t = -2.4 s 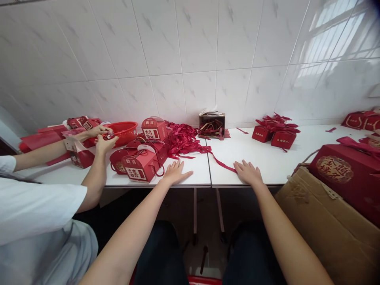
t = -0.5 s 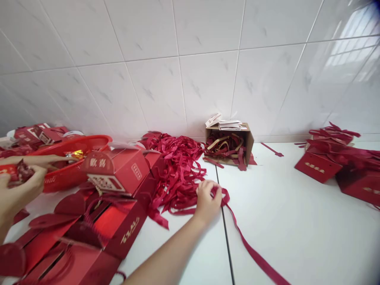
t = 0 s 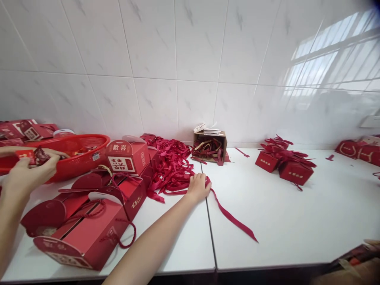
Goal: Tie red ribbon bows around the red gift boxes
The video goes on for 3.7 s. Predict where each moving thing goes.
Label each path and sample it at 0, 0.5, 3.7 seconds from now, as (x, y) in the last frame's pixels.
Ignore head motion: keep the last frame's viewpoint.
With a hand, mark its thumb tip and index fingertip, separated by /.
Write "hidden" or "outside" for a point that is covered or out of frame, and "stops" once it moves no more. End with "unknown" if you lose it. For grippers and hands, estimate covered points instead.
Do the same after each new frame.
small red gift box: (128, 157) (128, 157) (193, 186)
red satin ribbon: (224, 211) (222, 209) (215, 181)
left hand: (210, 184)/(208, 182) (206, 179)/(207, 180) (193, 172)/(196, 162)

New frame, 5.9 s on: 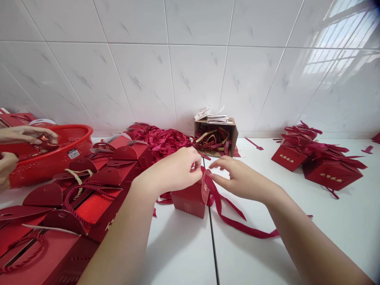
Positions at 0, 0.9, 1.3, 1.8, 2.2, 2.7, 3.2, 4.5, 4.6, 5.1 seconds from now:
small red gift box: (191, 196) (207, 191) (220, 194) (219, 193) (218, 195) (218, 194) (218, 191) (212, 202) stops
red satin ribbon: (223, 214) (248, 179) (231, 181) (228, 182) (219, 182) (215, 182) (221, 178) (213, 188) stops
left hand: (200, 170)/(196, 176) (191, 168)/(191, 173) (203, 170)/(200, 168) (201, 171)/(195, 174) (200, 170)/(193, 178) (201, 169)/(196, 177) (162, 131)/(164, 136) (201, 186)/(190, 195) (200, 185)/(188, 196) (198, 185)/(185, 194)
right hand: (212, 175)/(211, 177) (276, 138)/(269, 156) (218, 158)/(224, 164) (213, 162)/(219, 169) (211, 164)/(219, 168) (204, 169)/(214, 174) (227, 145)/(228, 136) (231, 187)/(231, 188) (230, 193)/(231, 192) (234, 190)/(238, 200)

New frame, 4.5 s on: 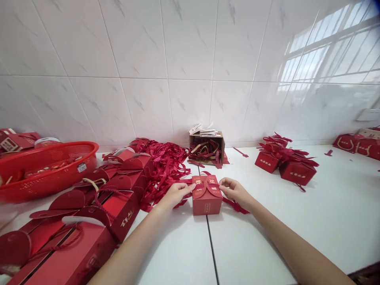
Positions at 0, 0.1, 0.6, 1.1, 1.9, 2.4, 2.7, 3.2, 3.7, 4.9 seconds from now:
small red gift box: (207, 196) (207, 194) (207, 194) (207, 193) (207, 194) (207, 194) (207, 194) (207, 194) (207, 194) (208, 178)
red satin ribbon: (207, 186) (207, 186) (209, 186) (209, 182) (213, 182) (206, 181) (207, 180) (208, 178) (207, 178) (218, 167)
left hand: (198, 183)/(189, 193) (197, 184)/(187, 194) (195, 183)/(185, 191) (195, 180)/(188, 188) (192, 199)/(187, 210) (184, 182)/(183, 176) (179, 182)/(178, 181) (176, 181)/(174, 179) (171, 179)/(172, 181) (194, 135)/(195, 139)
right hand: (220, 184)/(221, 186) (220, 188)/(222, 190) (223, 186)/(227, 194) (229, 187)/(229, 188) (247, 191)/(249, 186) (228, 211)/(225, 212) (223, 197)/(217, 187) (236, 172)/(234, 172) (236, 176)/(235, 175) (252, 128)/(250, 128)

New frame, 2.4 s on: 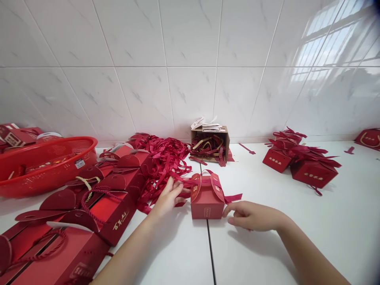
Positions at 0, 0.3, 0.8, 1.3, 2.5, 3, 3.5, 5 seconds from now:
small red gift box: (207, 197) (207, 197) (207, 197) (207, 197) (207, 190) (214, 181) (218, 191) (218, 218)
red satin ribbon: (207, 183) (209, 182) (210, 180) (209, 180) (221, 172) (222, 172) (224, 180) (216, 177)
left hand: (183, 183)/(182, 177) (178, 183)/(177, 183) (174, 182)/(172, 180) (169, 179)/(170, 181) (191, 133)/(193, 137) (190, 130)/(186, 125) (190, 131)/(187, 125) (181, 167)/(186, 164)
right hand: (231, 219)/(228, 219) (226, 203)/(220, 189) (242, 175)/(240, 174) (242, 178)/(240, 177) (267, 124)/(264, 123) (268, 126)/(271, 123) (264, 130)/(265, 128) (262, 169)/(257, 168)

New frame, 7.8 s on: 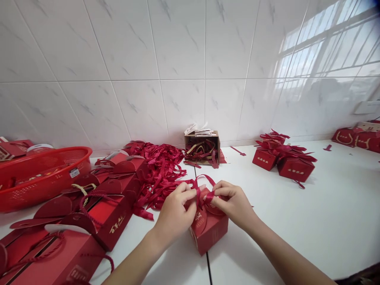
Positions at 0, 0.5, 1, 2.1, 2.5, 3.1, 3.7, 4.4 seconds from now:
small red gift box: (208, 224) (207, 226) (209, 226) (199, 224) (200, 226) (200, 228) (201, 226) (266, 166)
red satin ribbon: (204, 197) (204, 199) (204, 209) (201, 204) (193, 201) (192, 205) (200, 208) (269, 151)
left hand: (197, 199)/(205, 204) (198, 205)/(210, 207) (193, 212)/(200, 217) (182, 193)/(184, 191) (186, 206)/(185, 205) (180, 206)/(176, 212) (172, 193)/(173, 200) (176, 200)/(172, 196)
right hand: (208, 198)/(208, 205) (210, 208)/(211, 209) (216, 213)/(219, 215) (230, 206)/(238, 206) (200, 206)/(198, 206) (200, 208)/(201, 210) (215, 247)/(199, 188) (272, 155)/(275, 161)

